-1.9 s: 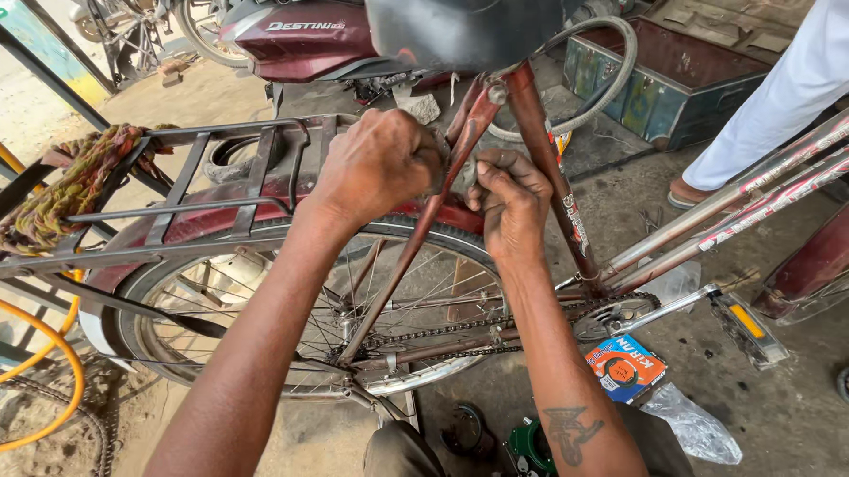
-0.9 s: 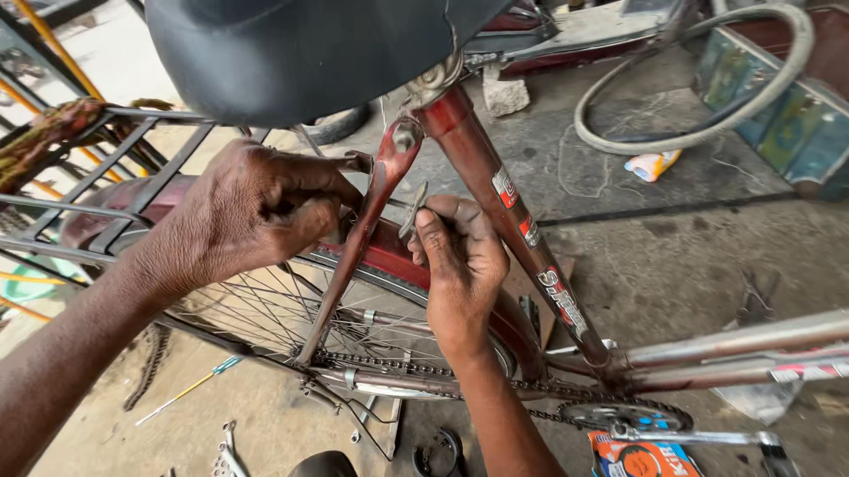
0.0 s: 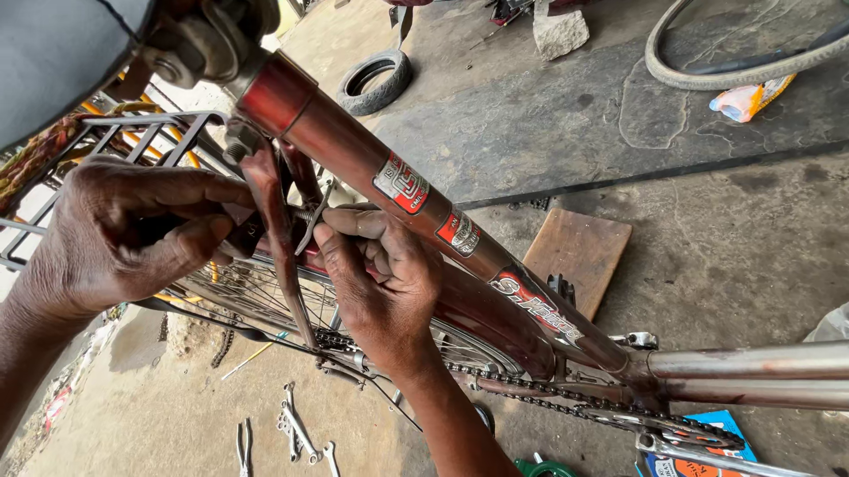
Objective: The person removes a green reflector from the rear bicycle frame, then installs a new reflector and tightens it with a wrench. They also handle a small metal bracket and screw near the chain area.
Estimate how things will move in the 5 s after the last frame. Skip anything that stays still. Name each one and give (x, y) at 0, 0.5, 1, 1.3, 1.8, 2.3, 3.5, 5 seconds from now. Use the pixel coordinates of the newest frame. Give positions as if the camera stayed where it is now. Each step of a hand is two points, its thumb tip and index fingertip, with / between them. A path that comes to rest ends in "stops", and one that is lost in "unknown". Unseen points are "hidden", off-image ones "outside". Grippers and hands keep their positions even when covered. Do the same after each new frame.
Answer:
small metal bracket with bolt: (313, 219) (322, 220) (314, 220) (327, 219) (310, 217) (273, 226) hidden hidden
left hand: (213, 223)/(240, 195) (240, 253)/(236, 218) (243, 246)/(248, 211) (248, 252)/(260, 212) (231, 246)/(237, 209) (204, 206)/(231, 214) (159, 199)/(167, 206) outside
right hand: (323, 235)/(331, 218) (330, 240)/(334, 224) (326, 231)/(332, 217) (339, 229)/(340, 212) (322, 229)/(322, 214) (286, 231)/(298, 218) (165, 259)/(217, 193) unknown

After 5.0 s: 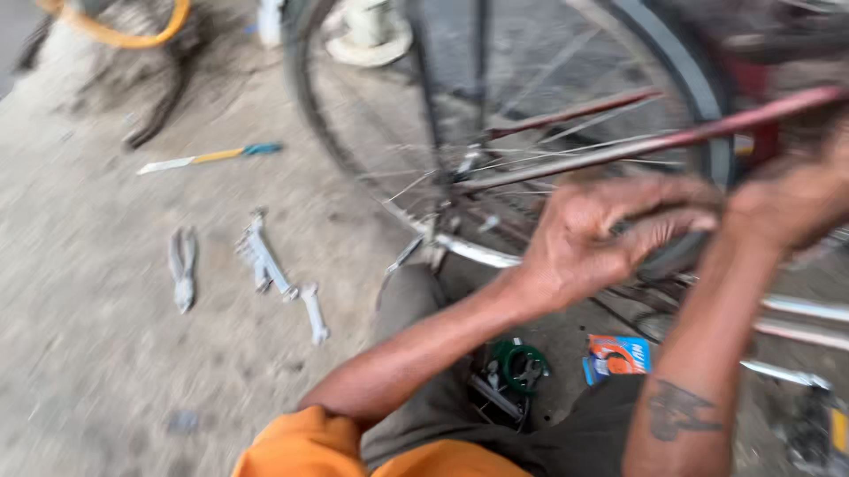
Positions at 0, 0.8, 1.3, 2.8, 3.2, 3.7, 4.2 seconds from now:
left hand: (687, 225)/(693, 201) (813, 44)/(808, 54) (819, 67)/(820, 54) (821, 67)/(836, 58) (844, 72)/outside outside (828, 68)/(828, 55)

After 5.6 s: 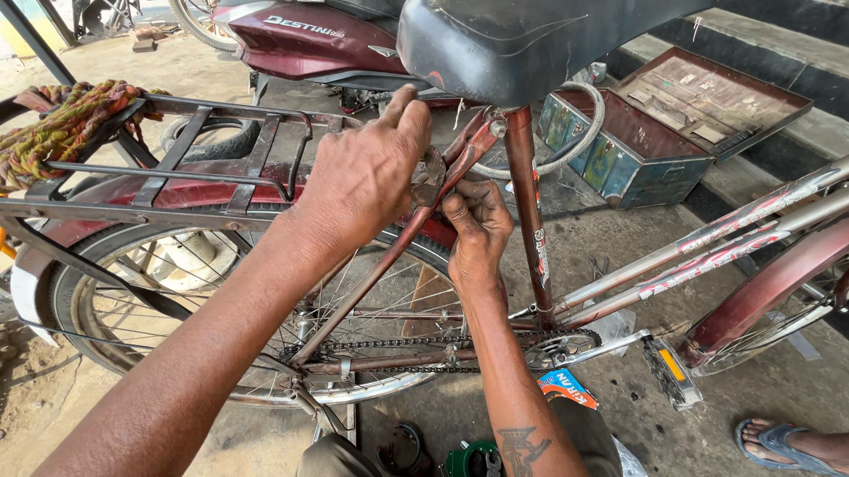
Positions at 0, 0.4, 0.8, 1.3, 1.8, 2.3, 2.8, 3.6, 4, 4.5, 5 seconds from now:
left hand: (389, 173)/(413, 152) (432, 170)/(426, 150) (423, 185)/(433, 150) (426, 184)/(433, 176) (421, 174)/(424, 167) (410, 166)/(412, 177) (398, 166)/(395, 176) (403, 168)/(406, 180) (429, 166)/(444, 171) (437, 174)/(445, 170) (453, 164)/(430, 180)
right hand: (451, 200)/(457, 193) (452, 199)/(459, 193) (452, 197)/(459, 190) (453, 198)/(460, 189) (454, 198)/(460, 192) (439, 207)/(451, 146) (449, 201)/(442, 158) (479, 183)/(468, 174) (464, 191)/(466, 183) (471, 181)/(459, 184) (472, 185)/(456, 183)

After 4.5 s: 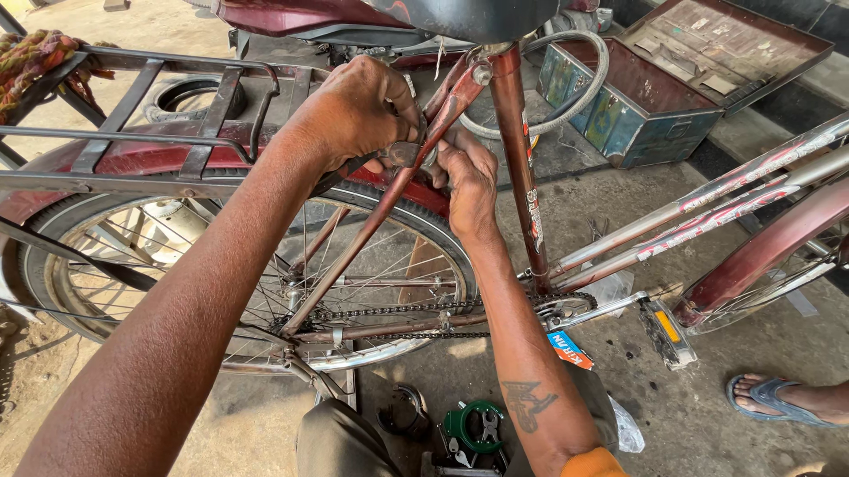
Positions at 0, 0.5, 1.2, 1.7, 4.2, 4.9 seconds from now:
left hand: (406, 136)/(414, 132) (423, 125)/(399, 143) (419, 127)/(406, 139) (409, 130)/(418, 126) unknown

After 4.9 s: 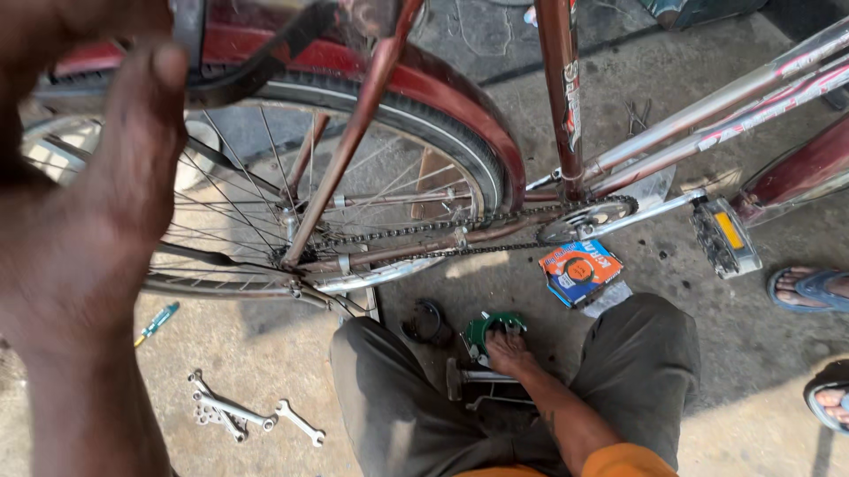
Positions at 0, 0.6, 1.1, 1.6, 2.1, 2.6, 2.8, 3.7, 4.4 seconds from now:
green ring lock with keys: (494, 335) (524, 278) (508, 206) (526, 132) (503, 18) (422, 42) (425, 42) (468, 41) hidden
left hand: (185, 97)/(181, 51) (410, 295)/(405, 273) (475, 239)/(466, 204) (502, 214)/(515, 184) (361, 175)/(336, 146) (362, 148)/(337, 132) (377, 151)/(344, 131) (394, 144)/(358, 125) unknown
right hand: (487, 353)/(487, 331) (561, 309)/(538, 293) (551, 218)/(539, 194) (565, 171)/(582, 101) (461, 100)/(548, 8) (417, 69)/outside (404, 78)/outside (452, 62)/outside (529, 180)/(535, 158)

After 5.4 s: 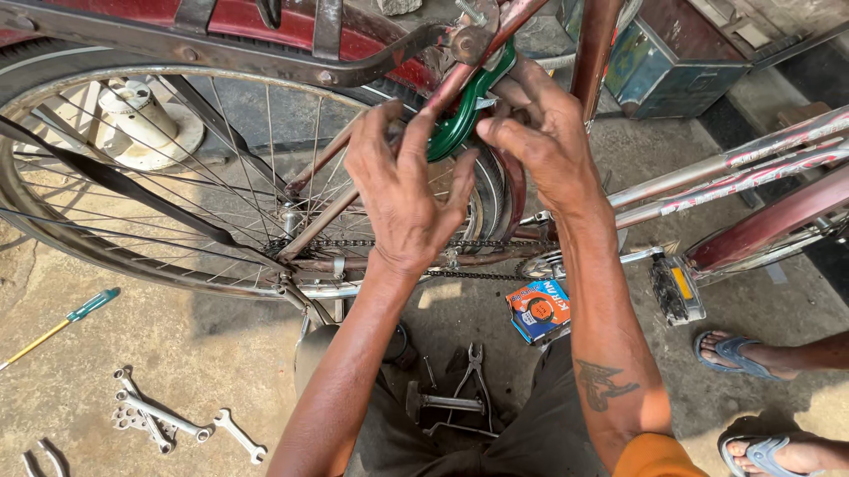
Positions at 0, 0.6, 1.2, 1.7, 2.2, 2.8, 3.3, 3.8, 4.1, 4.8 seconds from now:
green ring lock with keys: (471, 103) (502, 74) (499, 78) (470, 107) (470, 101) (518, 145) hidden hidden hidden (544, 130)
left hand: (469, 150)/(416, 108) (481, 126)/(476, 105) (504, 108)/(520, 66) (457, 174)/(438, 170) (457, 191)/(416, 142) (372, 175)/(342, 149) (349, 190)/(307, 167) (366, 192)/(325, 174) (383, 183)/(360, 174) (383, 223)/(358, 187)
right hand: (488, 128)/(489, 52) (541, 52)/(503, 28) (535, 50)/(505, 20) (537, 35)/(501, 14) (513, 62)/(494, 16) (553, 175)/(544, 149) (552, 301)/(549, 292) (435, 359)/(443, 354) (436, 362)/(446, 358) (455, 355)/(459, 357)

